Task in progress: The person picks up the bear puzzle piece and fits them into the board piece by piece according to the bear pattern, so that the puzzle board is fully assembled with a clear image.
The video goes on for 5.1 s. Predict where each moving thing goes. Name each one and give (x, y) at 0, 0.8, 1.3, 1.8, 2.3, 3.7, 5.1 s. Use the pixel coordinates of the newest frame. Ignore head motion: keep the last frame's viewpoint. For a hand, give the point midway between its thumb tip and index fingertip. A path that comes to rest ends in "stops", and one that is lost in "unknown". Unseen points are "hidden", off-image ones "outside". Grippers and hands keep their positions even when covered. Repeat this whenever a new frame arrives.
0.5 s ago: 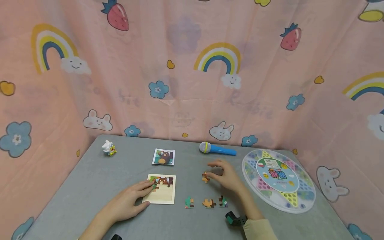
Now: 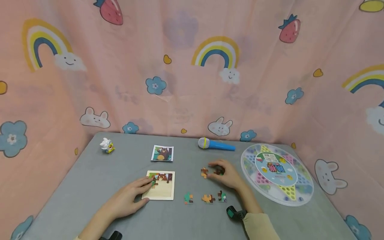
orange and brown bear-belly puzzle piece: (205, 173) (205, 173) (205, 173) (205, 171) (206, 164) (170, 176) (160, 184)
right hand: (213, 169) (212, 172) (212, 172) (212, 170) (214, 163) (178, 174) (167, 183)

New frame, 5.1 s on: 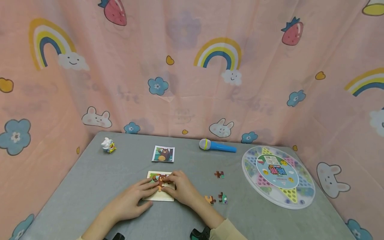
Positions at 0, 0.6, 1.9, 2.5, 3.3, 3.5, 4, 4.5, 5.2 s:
right hand: (168, 184) (167, 184) (168, 184) (181, 175) (226, 165) (227, 168) (227, 172) stops

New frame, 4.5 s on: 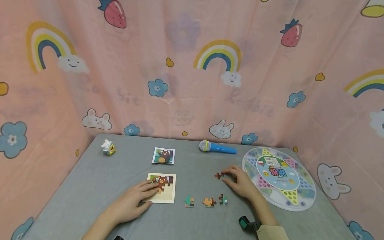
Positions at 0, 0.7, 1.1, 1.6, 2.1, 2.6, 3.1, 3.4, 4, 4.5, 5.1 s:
dark brown and green puzzle piece: (220, 175) (220, 175) (220, 173) (220, 172) (216, 164) (199, 167) (177, 173) (171, 178) (169, 184) stops
right hand: (227, 175) (227, 175) (228, 173) (228, 172) (223, 164) (207, 168) (186, 174) (178, 177) (177, 185) (176, 187) (176, 188)

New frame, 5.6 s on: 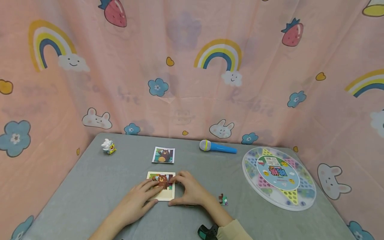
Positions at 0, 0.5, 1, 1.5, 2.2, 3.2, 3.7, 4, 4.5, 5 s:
teal and orange corner puzzle piece: (189, 201) (189, 201) (189, 201) (189, 201) (189, 201) (189, 201) (189, 201) (189, 200) (189, 196) (191, 190)
left hand: (167, 192) (162, 187) (161, 186) (159, 186) stops
right hand: (174, 192) (174, 189) (179, 181) (195, 178) (195, 200) (196, 201) (197, 201) (197, 201) (197, 196) (198, 191)

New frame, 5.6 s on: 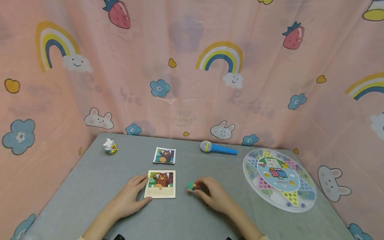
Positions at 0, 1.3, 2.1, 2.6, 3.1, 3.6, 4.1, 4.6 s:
teal and orange corner puzzle piece: (192, 187) (154, 181) (152, 189) stops
right hand: (199, 187) (164, 182) (161, 190) stops

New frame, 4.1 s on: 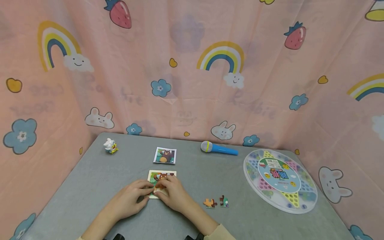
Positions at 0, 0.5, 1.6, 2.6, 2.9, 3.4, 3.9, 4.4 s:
right hand: (161, 190) (161, 192) (170, 181) (216, 194) (216, 202) stops

